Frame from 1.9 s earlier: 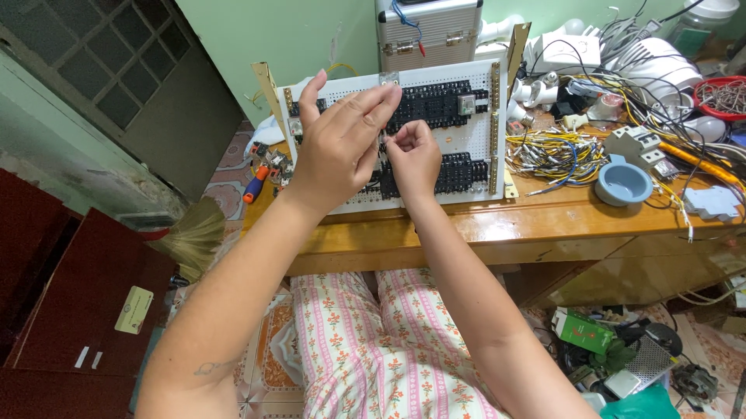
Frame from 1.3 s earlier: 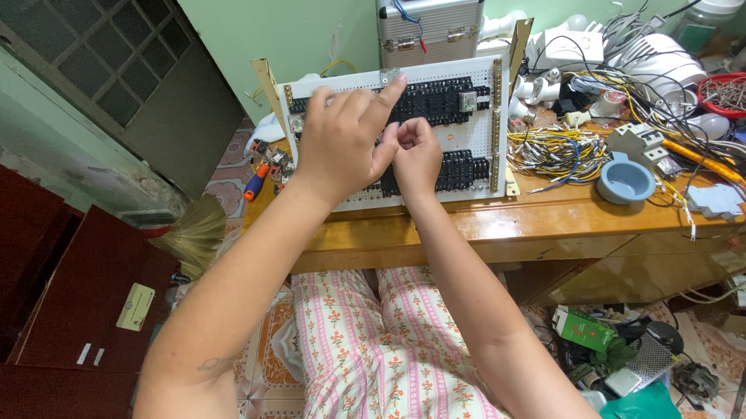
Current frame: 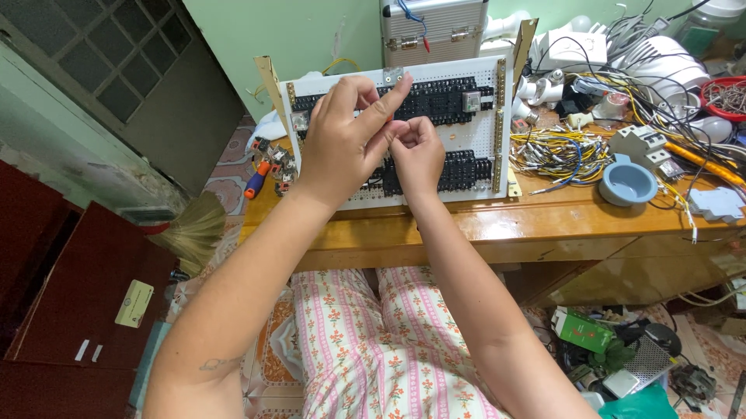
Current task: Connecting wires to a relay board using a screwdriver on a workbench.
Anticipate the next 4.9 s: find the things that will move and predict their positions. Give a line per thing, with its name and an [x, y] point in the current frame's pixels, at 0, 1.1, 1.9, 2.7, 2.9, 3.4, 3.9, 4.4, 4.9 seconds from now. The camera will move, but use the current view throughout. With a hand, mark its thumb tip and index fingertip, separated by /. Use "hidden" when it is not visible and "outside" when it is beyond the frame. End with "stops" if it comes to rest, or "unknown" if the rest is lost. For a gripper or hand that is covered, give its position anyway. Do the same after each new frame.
orange and blue screwdriver: [386, 123] hidden hidden [389, 129] [384, 122] [338, 140] [337, 136] [338, 142] [326, 174]
short black jumper wire: hidden hidden hidden [397, 149] [399, 149] [389, 123] [392, 131] [391, 143] [395, 139]
left hand: [395, 119]/[407, 80] [396, 125]/[402, 90] [397, 119]/[408, 79] [389, 121]/[404, 105] [383, 125]/[393, 113] [330, 133]/[315, 134] [317, 128]/[303, 131] [321, 135]/[305, 135] [318, 169]/[291, 169]
right hand: [392, 131]/[402, 138] [393, 136]/[400, 136] [387, 137]/[398, 134] [401, 166]/[403, 145] [417, 168]/[410, 157] [396, 101]/[392, 104] [393, 141]/[392, 136] [394, 167]/[391, 156] [395, 157]/[396, 146]

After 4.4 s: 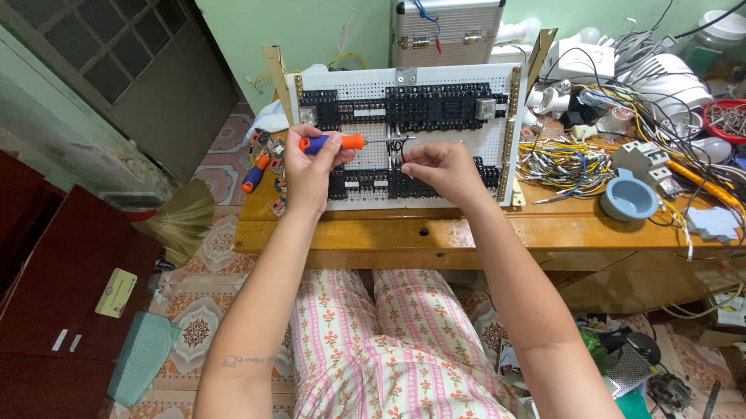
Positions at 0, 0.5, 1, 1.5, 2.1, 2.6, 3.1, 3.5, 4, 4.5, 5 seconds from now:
orange and blue screwdriver: [351, 142] [340, 176] [383, 189] [410, 189] [406, 190] [402, 191] [375, 195] [374, 202] [381, 190] [393, 191] [407, 183]
left hand: [334, 134]/[316, 133] [332, 171]/[305, 169] [385, 199]/[381, 194] [432, 205]/[423, 189] [412, 201]/[413, 151] [414, 208]/[402, 163] [377, 214]/[368, 195] [375, 217]/[366, 201] [382, 205]/[375, 192] [397, 206]/[392, 195] [422, 203]/[425, 182]
right hand: [406, 171]/[403, 159] [407, 160]/[408, 149] [406, 154]/[409, 144] [405, 150]/[407, 139] [402, 158]/[404, 140] [407, 156]/[405, 140] [408, 157]/[406, 140] [407, 159]/[406, 142] [404, 160]/[402, 148] stops

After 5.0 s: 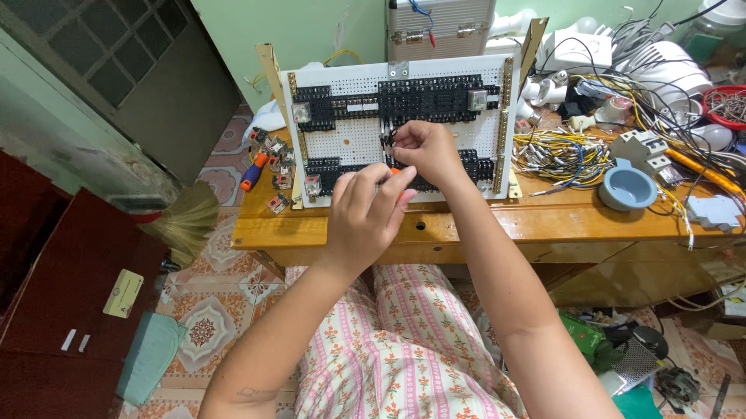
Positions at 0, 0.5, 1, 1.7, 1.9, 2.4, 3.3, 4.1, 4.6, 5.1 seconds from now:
orange and blue screwdriver: [394, 172] [391, 177] [387, 171] [387, 176] [380, 185] [393, 180] [390, 189] stops
left hand: [410, 192]/[412, 170] [391, 191]/[396, 163] [385, 200]/[401, 180] [405, 205]/[404, 173] [383, 198]/[400, 176] [391, 206]/[419, 187] [395, 223]/[407, 215] [398, 224]/[406, 208] [400, 225]/[406, 208] [407, 219]/[416, 203]
right hand: [394, 152]/[393, 140] [391, 152]/[393, 140] [392, 153]/[393, 139] [392, 153]/[393, 140] [392, 153]/[393, 140] [392, 154]/[393, 141] [384, 136]/[393, 130] [408, 128]/[401, 123] [414, 125]/[405, 124] [389, 145]/[384, 141]

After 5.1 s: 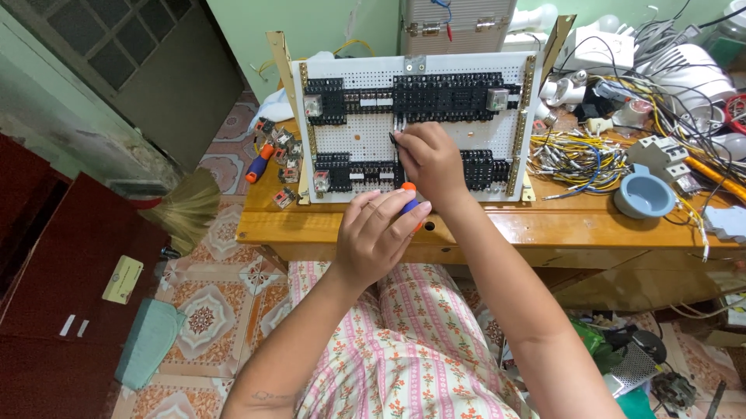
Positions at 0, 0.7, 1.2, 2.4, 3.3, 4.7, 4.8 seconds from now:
orange and blue screwdriver: [409, 190] [399, 122] hidden [418, 115] [416, 113] [407, 122] [408, 123]
short black jumper wire: hidden hidden hidden [578, 149] [587, 109] [412, 139] [413, 141]
left hand: [421, 223]/[432, 207] [402, 133]/[393, 98] [416, 138]/[444, 110] [425, 108]/[436, 41] [425, 112]/[424, 78] [411, 127]/[414, 97] [410, 130]/[413, 104]
right hand: [402, 142]/[397, 138] [413, 142]/[407, 136] [412, 142]/[408, 138] [573, 149]/[569, 135] [592, 103]/[591, 105] [412, 138]/[414, 144] [411, 137]/[414, 144]

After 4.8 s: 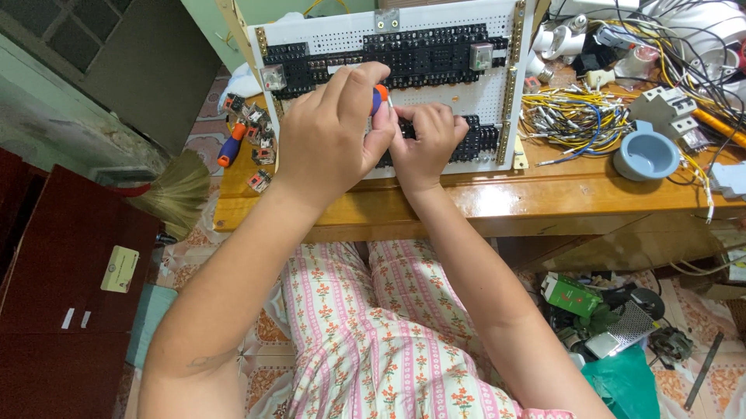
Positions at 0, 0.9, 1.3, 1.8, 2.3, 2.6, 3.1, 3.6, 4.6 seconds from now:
short black jumper wire: [393, 113] [409, 99] [401, 118] hidden hidden hidden hidden hidden hidden
left hand: [382, 104]/[382, 74] [401, 102]/[387, 17] [402, 77]/[390, 22] [391, 85]/[392, 17] [394, 86]/[383, 18] [388, 95]/[392, 22] [399, 92]/[395, 40] [384, 104]/[388, 50] [381, 105]/[389, 53]
right hand: [391, 109]/[394, 117] [414, 107]/[412, 110] [398, 110]/[398, 118] [397, 108]/[400, 118] [391, 107]/[393, 115] [395, 110]/[393, 114] [401, 112]/[396, 119] [388, 106]/[393, 118] [389, 104]/[390, 117]

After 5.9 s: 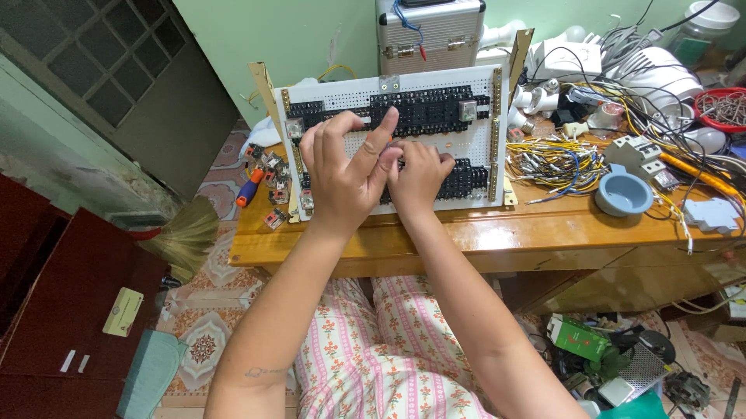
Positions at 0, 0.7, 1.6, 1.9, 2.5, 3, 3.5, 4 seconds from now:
orange and blue screwdriver: hidden [370, 145] [386, 141] [384, 141] [381, 141] [377, 144] [380, 150] [351, 240]
left hand: [395, 148]/[393, 115] [378, 155]/[394, 117] [395, 143]/[393, 107] [389, 149]/[394, 112] [401, 153]/[407, 127] [392, 153]/[407, 135] [388, 154]/[393, 114] [359, 265]/[350, 249]

